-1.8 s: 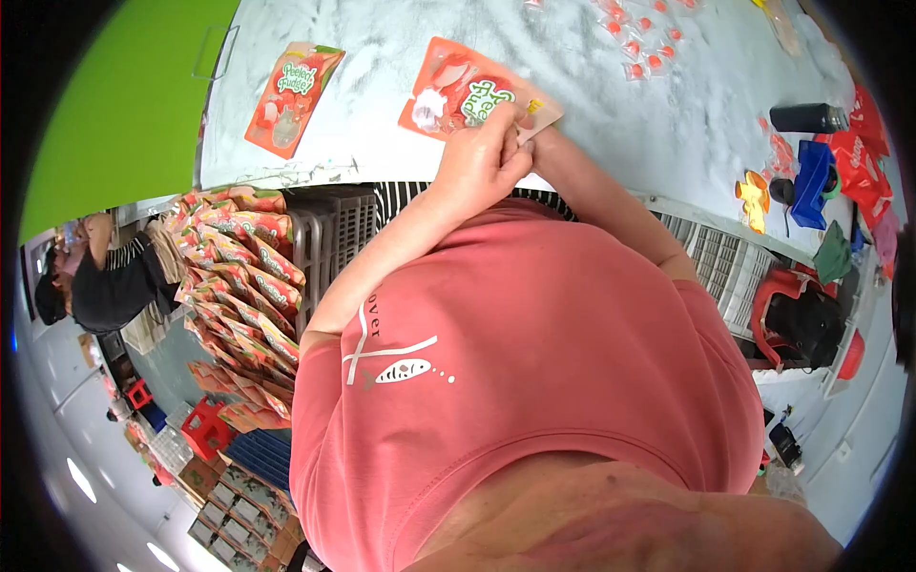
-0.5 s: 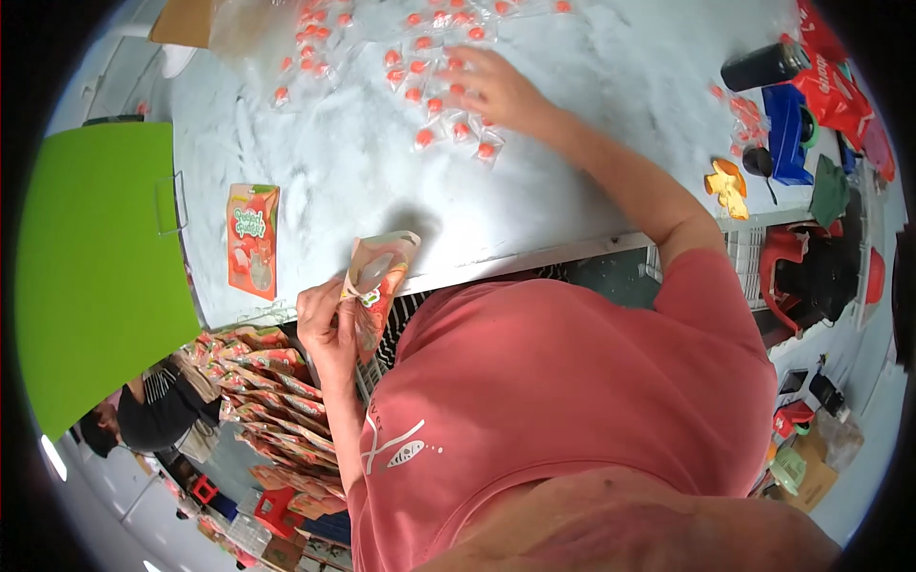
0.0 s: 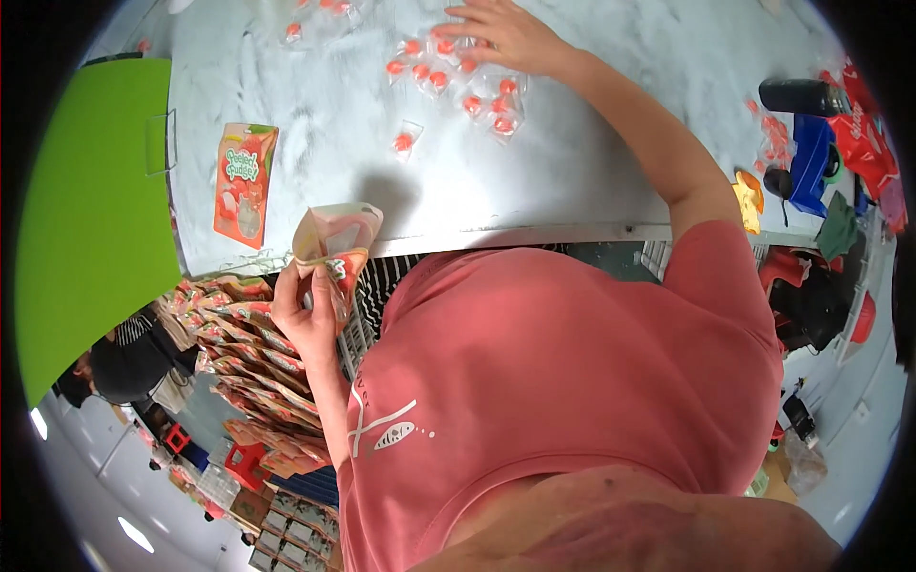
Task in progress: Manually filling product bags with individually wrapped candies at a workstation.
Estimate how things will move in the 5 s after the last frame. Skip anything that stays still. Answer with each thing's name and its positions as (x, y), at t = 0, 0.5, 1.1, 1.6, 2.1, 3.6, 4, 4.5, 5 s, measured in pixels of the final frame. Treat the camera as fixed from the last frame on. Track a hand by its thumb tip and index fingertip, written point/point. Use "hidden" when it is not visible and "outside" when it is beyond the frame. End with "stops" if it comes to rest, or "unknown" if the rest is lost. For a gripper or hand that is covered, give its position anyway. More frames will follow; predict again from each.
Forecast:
orange candy pouch: (336, 262) (336, 252) (347, 269) (347, 278) (343, 284) (345, 277) stops
large handful of wrapped red candies: (479, 86) (479, 132) (459, 147) (459, 147) (459, 147) (467, 133) (406, 154) (423, 162) (423, 162)
small handful of wrapped red candies: hidden (406, 108) (368, 117) (327, 157) stops
left hand: (315, 268)/(312, 261) (318, 265)/(310, 254) (328, 279)/(315, 266) (326, 289)/(314, 278) (327, 296)/(317, 287) (327, 286)/(318, 275) stops
right hand: (463, 52)/(445, 28) (466, 91)/(450, 57) (386, 112)/(371, 90) (395, 109)/(382, 87) (448, 66)/(442, 50) (462, 181)/(451, 147) (412, 184)/(395, 148) (526, 128)/(529, 99) (454, 145)/(454, 124)

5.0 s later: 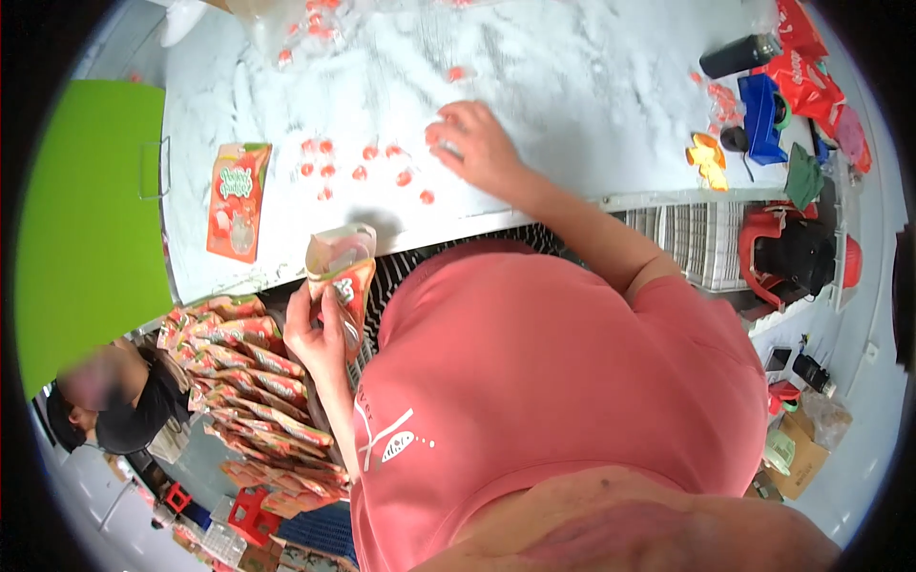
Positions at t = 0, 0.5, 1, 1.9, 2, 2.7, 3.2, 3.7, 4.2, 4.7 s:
right hand: (434, 151)/(432, 131) (447, 10)/outside outside (485, 3)/(492, 5) outside/(494, 2) outside (588, 41)/(588, 28) (490, 30)/(488, 11) outside (489, 35)/(477, 23)

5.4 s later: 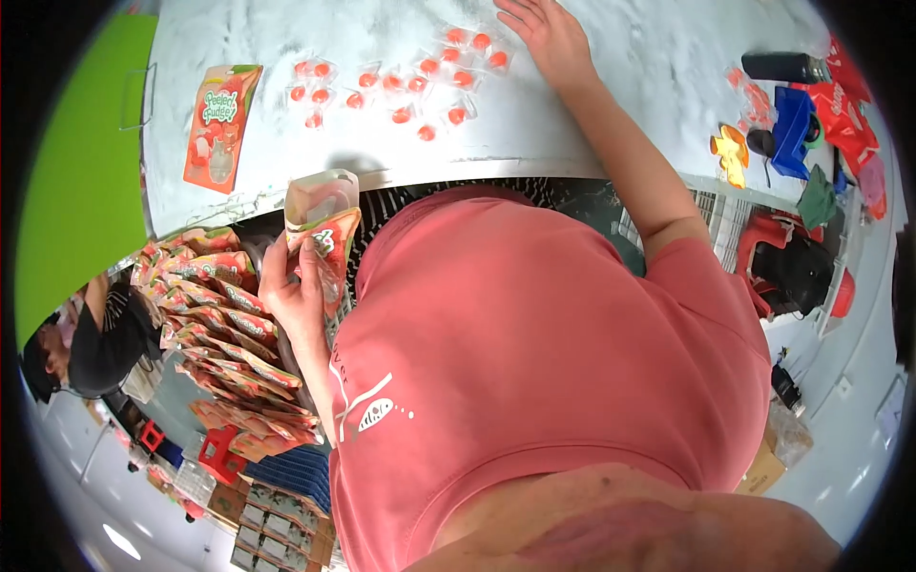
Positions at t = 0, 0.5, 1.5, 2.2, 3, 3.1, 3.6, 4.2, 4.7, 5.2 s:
orange candy pouch: (325, 232) (324, 226) (325, 204) (317, 179) (365, 102) (360, 101) (366, 98) (255, 148) (253, 206) (291, 156)
large handful of wrapped red candies: (426, 86) (416, 93) (389, 77) (400, 57) (347, 0) (345, 6) hidden hidden hidden hidden
small handful of wrapped red candies: (311, 90) (311, 90) (311, 90) (311, 90) (311, 90) (311, 90) (311, 90) (311, 90) (305, 99) (264, 44)
left hand: (307, 240)/(294, 229) (306, 236)/(293, 223) (301, 227)/(292, 218) (304, 193)/(291, 180) (331, 107)/(322, 87) (330, 104)/(320, 85) (334, 100)/(327, 79) (246, 186)/(232, 173) (251, 238)/(234, 229) (264, 176)/(250, 160)
right hand: (541, 5)/outside (433, 124)/(412, 55) (403, 102)/(373, 74) (402, 52)/(411, 51) (354, 0)/outside (353, 17)/(346, 10) (344, 16)/(337, 14) (384, 35)/outside (320, 128)/(296, 107) (265, 10)/(264, 17)

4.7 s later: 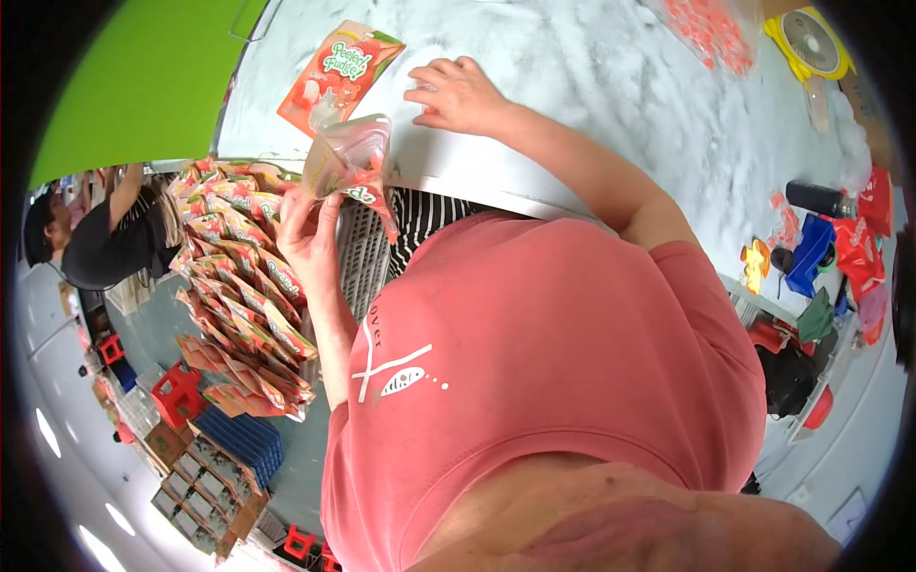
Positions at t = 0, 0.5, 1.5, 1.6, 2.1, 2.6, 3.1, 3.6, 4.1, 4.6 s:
orange candy pouch: (353, 169) (413, 140) (435, 125) (440, 126) (413, 135) (430, 129) (458, 173) (454, 174) (440, 177) (443, 167)
small handful of wrapped red candies: (434, 94) (463, 34) hidden hidden hidden hidden hidden hidden hidden hidden
single wrapped red candy: hidden hidden (492, 45) (492, 45) (488, 58) (440, 83) hidden hidden hidden hidden
left hand: (338, 198)/(326, 182) (380, 146)/(374, 125) (394, 121)/(391, 102) (398, 123)/(395, 104) (374, 140)/(366, 126) (394, 128)/(386, 110) (416, 127)/(420, 106) (421, 152)/(432, 137) (404, 156)/(416, 141) (400, 160)/(409, 146)
right hand: (425, 125)/(411, 97) (454, 1)/(446, 5) (552, 187)/(541, 179) (550, 195)/(540, 189) (489, 61)/(486, 55) (449, 75)/(439, 60) (497, 150)/(470, 148) (481, 201)/(475, 182) (481, 189)/(471, 173) (493, 165)/(483, 153)

